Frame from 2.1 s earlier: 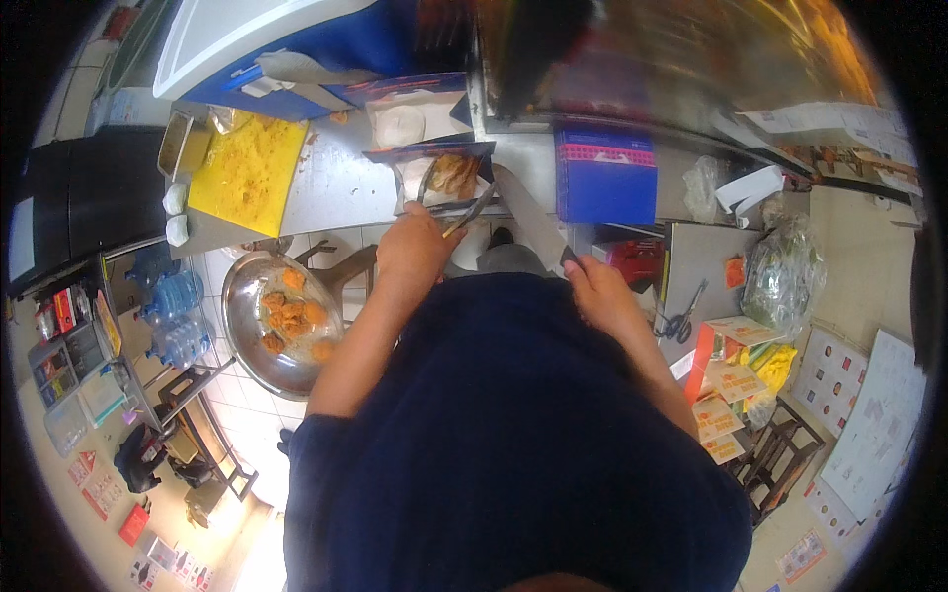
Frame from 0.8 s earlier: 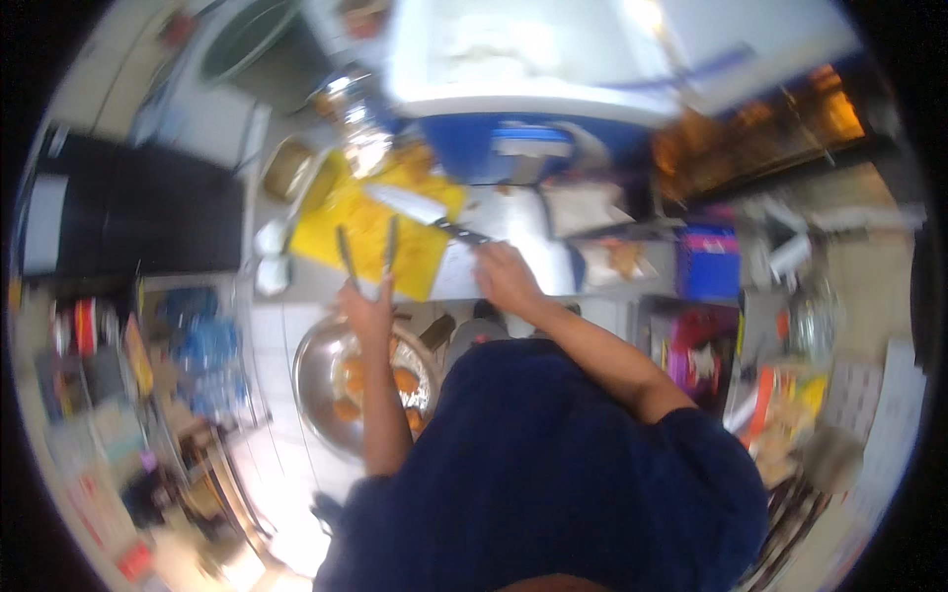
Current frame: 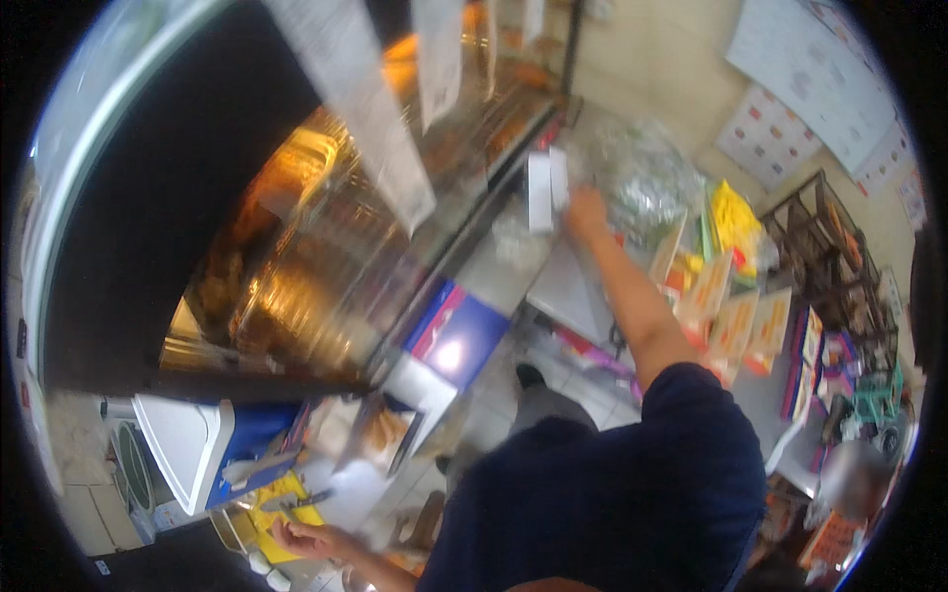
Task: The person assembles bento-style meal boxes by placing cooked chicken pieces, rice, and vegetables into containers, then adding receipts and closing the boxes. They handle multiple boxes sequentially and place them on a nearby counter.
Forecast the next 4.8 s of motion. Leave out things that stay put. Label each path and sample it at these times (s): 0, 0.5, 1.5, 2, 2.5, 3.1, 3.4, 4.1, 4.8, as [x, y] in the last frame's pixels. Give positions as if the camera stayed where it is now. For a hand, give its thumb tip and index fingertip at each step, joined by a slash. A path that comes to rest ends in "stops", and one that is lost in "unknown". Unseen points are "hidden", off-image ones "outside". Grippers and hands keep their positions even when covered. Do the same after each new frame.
white paper receipt: [558, 178] [589, 147] [515, 16] outside [530, 16] outside stops
white paper receipt: [539, 192] [539, 192] [539, 192] [539, 192] [539, 192] [548, 232] [600, 104] outside outside
left hand: [287, 525]/[278, 522] [595, 186]/[572, 159] [561, 93]/[542, 88] [573, 272]/[566, 267] [499, 413]/[496, 414] [545, 313]/[515, 297] [609, 139]/[596, 133] [594, 29]/[595, 36] [661, 231]/[657, 224]
right hand: [570, 209]/[571, 193] [616, 175]/[595, 168] outside outside outside [563, 240]/[544, 238] [598, 53]/[581, 43] outside outside

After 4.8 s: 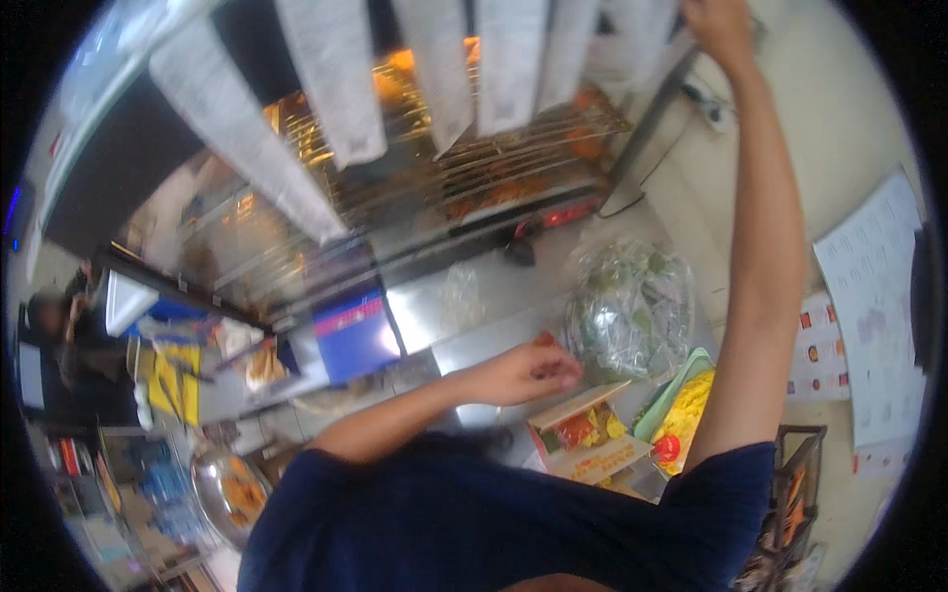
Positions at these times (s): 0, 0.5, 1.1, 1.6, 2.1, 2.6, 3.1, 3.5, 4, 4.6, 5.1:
metal tongs: [173, 397] [173, 397] [173, 397] [175, 402] [151, 404] [389, 398] [586, 135] [552, 109] [592, 163] [636, 235] [251, 420]
white paper receipt: [652, 37] [641, 41] [621, 48] [621, 48] [621, 48] [621, 48] [621, 48] [621, 48] [621, 48] [621, 48] hidden
fried chicken cutlet: hidden hidden hidden hidden hidden hidden hidden hidden hidden [567, 170] [222, 406]
left hand: [567, 383]/[577, 372] [383, 412]/[383, 404] [318, 426]/[321, 428] [197, 406]/[196, 406] [179, 428]/[180, 432] [320, 432]/[321, 421] [376, 421]/[379, 415] [369, 437]/[371, 436] [367, 436]/[369, 435] [360, 435]/[362, 434] [298, 441]/[302, 436]

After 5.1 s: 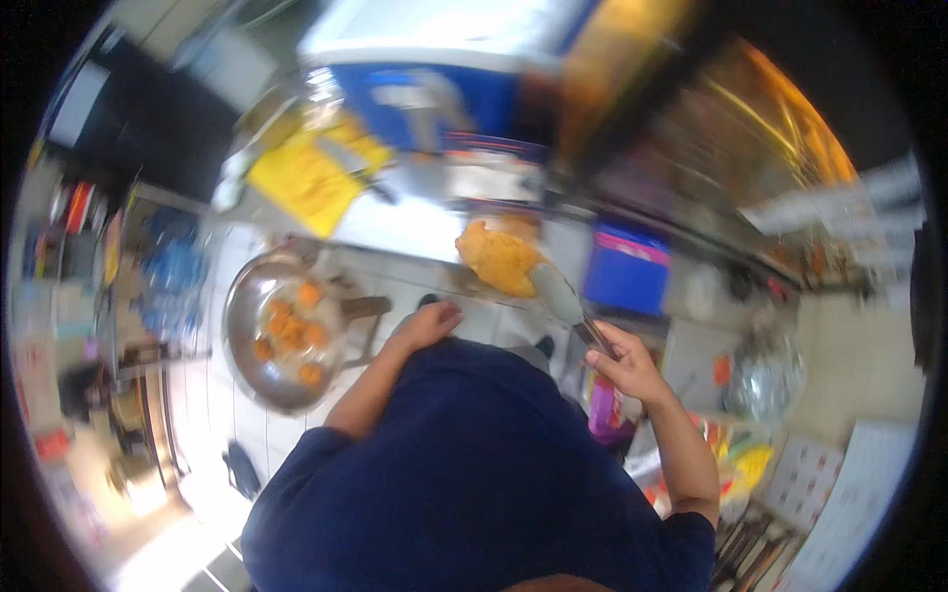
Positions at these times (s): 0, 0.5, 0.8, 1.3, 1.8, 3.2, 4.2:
kitchen knife with black handle: [357, 169] [357, 169] [357, 169] [364, 166] [341, 183] [356, 165] [321, 182]
metal tongs: [569, 306] [344, 154] [276, 226] [274, 193] [248, 170] [316, 125] [276, 141]
fried chicken cutlet: [499, 258] [314, 183] [314, 183] [339, 189] stops
left hand: [460, 319]/[457, 313] [355, 302]/[361, 297] [336, 240]/[349, 230] [299, 231]/[286, 208] [295, 207]/[282, 213] [348, 147]/[341, 156] [312, 170]/[305, 182]
right hand: [588, 359]/[581, 327] [382, 185]/[395, 169] [347, 264]/[354, 221] [389, 196]/[398, 183] [365, 209]/[385, 211] [371, 185]/[390, 190] [340, 205]/[360, 204]

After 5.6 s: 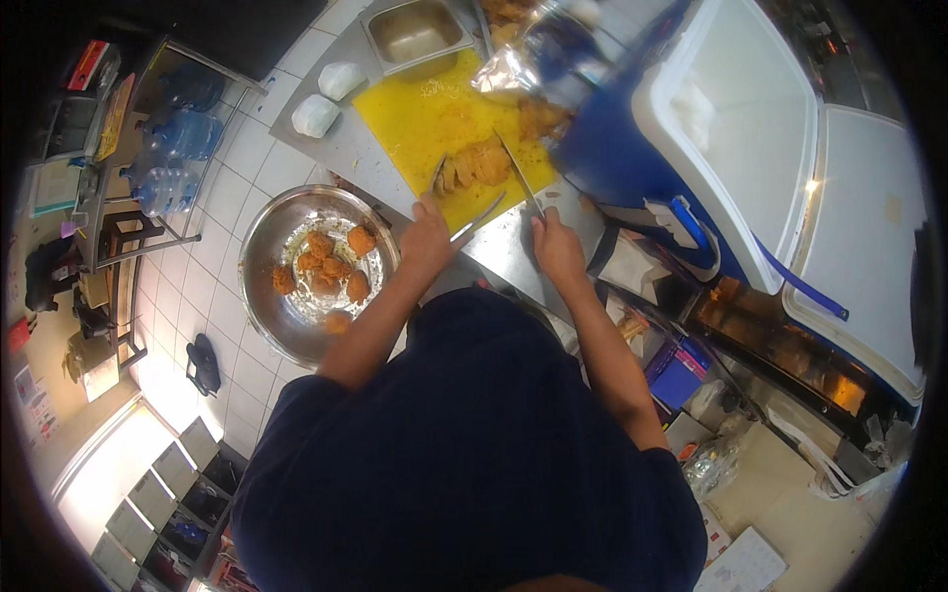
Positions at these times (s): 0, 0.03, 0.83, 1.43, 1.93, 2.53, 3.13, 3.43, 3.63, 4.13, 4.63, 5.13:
kitchen knife with black handle: [521, 179] [520, 177] [524, 174] [541, 217] [576, 295] [621, 320] [604, 320] [606, 318] [625, 314] [661, 377] [673, 401] [678, 402]
metal tongs: [458, 207] [459, 206] [482, 181] [482, 188] [564, 256] [612, 281] [651, 303] [636, 286] [638, 290] [636, 291] [648, 295] [615, 266]
fried chicken cutlet: [476, 166] [475, 165] [489, 159] [500, 158] [594, 235] [650, 269] stops
left hand: [468, 238]/[425, 207] [473, 233]/[430, 202] [487, 194]/[461, 171] [477, 202]/[459, 181] [552, 264]/[543, 233] [626, 293]/[628, 243] [634, 324]/[602, 270] [623, 320]/[589, 257] [612, 314]/[572, 254] [628, 322]/[577, 273] [629, 303]/[604, 261] [584, 261]/[579, 240]
right hand: [537, 221]/[549, 221] [537, 220]/[549, 221] [541, 219]/[553, 221] [540, 251]/[538, 256] [569, 298]/[557, 305] [612, 311]/[595, 315] [593, 317]/[574, 319] [597, 318]/[577, 319] [610, 322]/[594, 321] [638, 406]/[623, 402] [638, 435]/[629, 430] [640, 432]/[632, 430]

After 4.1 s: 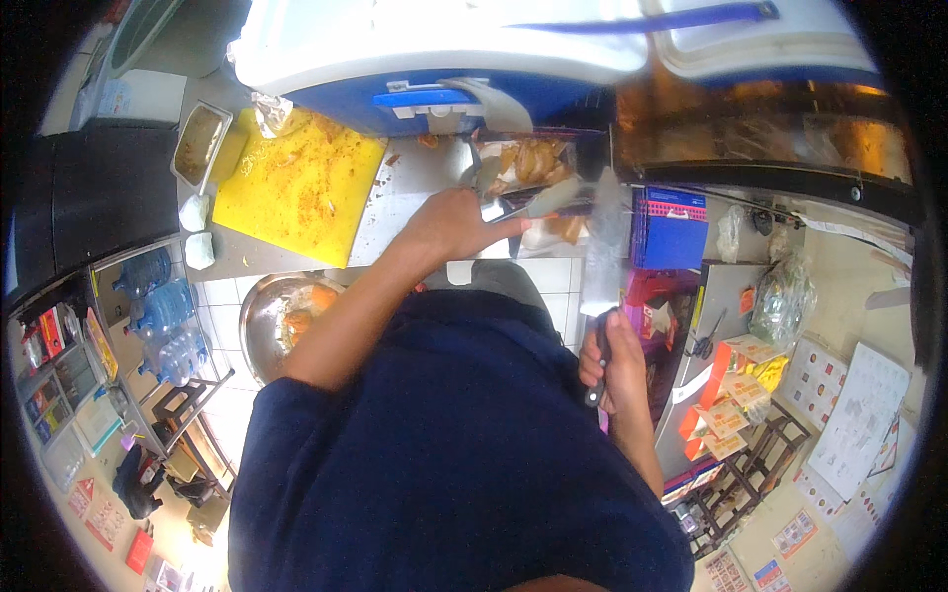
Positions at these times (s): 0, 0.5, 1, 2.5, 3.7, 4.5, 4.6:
kitchen knife with black handle: [601, 274] [642, 290] [654, 286] [343, 186] stops
metal tongs: [515, 195] [535, 188] [482, 186] [286, 196] stops
fried chicken cutlet: [530, 160] [536, 163] [545, 159] [545, 159] [545, 159] [541, 221] [553, 229]
blue meal box with rice: [557, 231] [557, 231] [557, 231] [557, 231] [540, 201] [651, 328] [648, 315]
blue meal box with rice: [526, 163] [526, 163] [526, 163] [526, 163] [476, 110] [525, 217] [536, 222]
stack of flat blue boxes: [670, 228] [670, 228] [670, 228] [670, 228] [670, 228] [705, 275] [702, 268]
left hand: [533, 231]/[464, 215] [526, 209]/[480, 184] [461, 200]/[444, 184] [357, 201]/[342, 189] [436, 120]/[416, 114] [461, 227]/[466, 229] [474, 237]/[475, 231]
right hand: [614, 312]/[597, 315] [638, 342]/[625, 341] [643, 336]/[633, 338] [536, 247]/[550, 238] [573, 197]/[574, 196] [673, 333]/[665, 328] [666, 322]/[657, 319]

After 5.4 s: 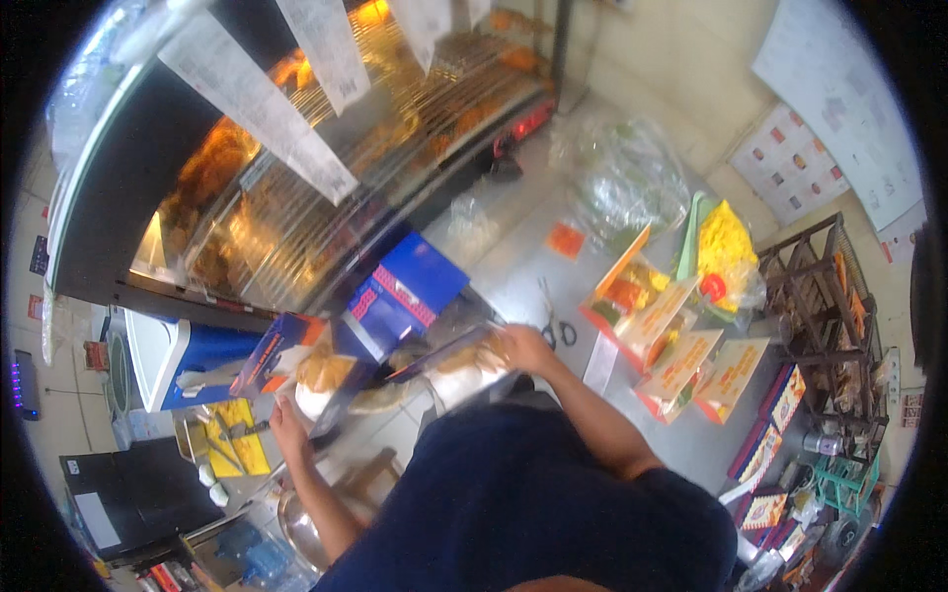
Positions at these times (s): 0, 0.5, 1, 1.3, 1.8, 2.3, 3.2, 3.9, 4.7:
fried chicken cutlet: [326, 370] [402, 298] [481, 260] [493, 239] [537, 233] [547, 235] [565, 255] stops
blue meal box with rice: [467, 369] [520, 287] [546, 286] [559, 281] [600, 296] [612, 306] [600, 314] [616, 327] [631, 298]
blue meal box with rice: [308, 373] [388, 304] [468, 252] [477, 230] [525, 225] [538, 228] [556, 244] stops
white paper receipt: [600, 363] [600, 363] [600, 363] [600, 363] [600, 363] [600, 363] [648, 410] [757, 391] hidden
left hand: [278, 396]/[289, 393] [345, 296]/[356, 295] [437, 225]/[439, 230] [451, 199]/[457, 206] [502, 196]/[497, 206] [526, 190]/[522, 193] [586, 319]/[588, 314] [596, 362]/[597, 352] [488, 246]/[487, 251]
right hand: [496, 337]/[499, 339] [572, 289]/[567, 292] [585, 302]/[580, 309] [598, 307]/[592, 312] [635, 325]/[628, 331] [623, 356]/[628, 361] [649, 429]/[657, 420] [779, 413]/[779, 413] [587, 337]/[590, 323]

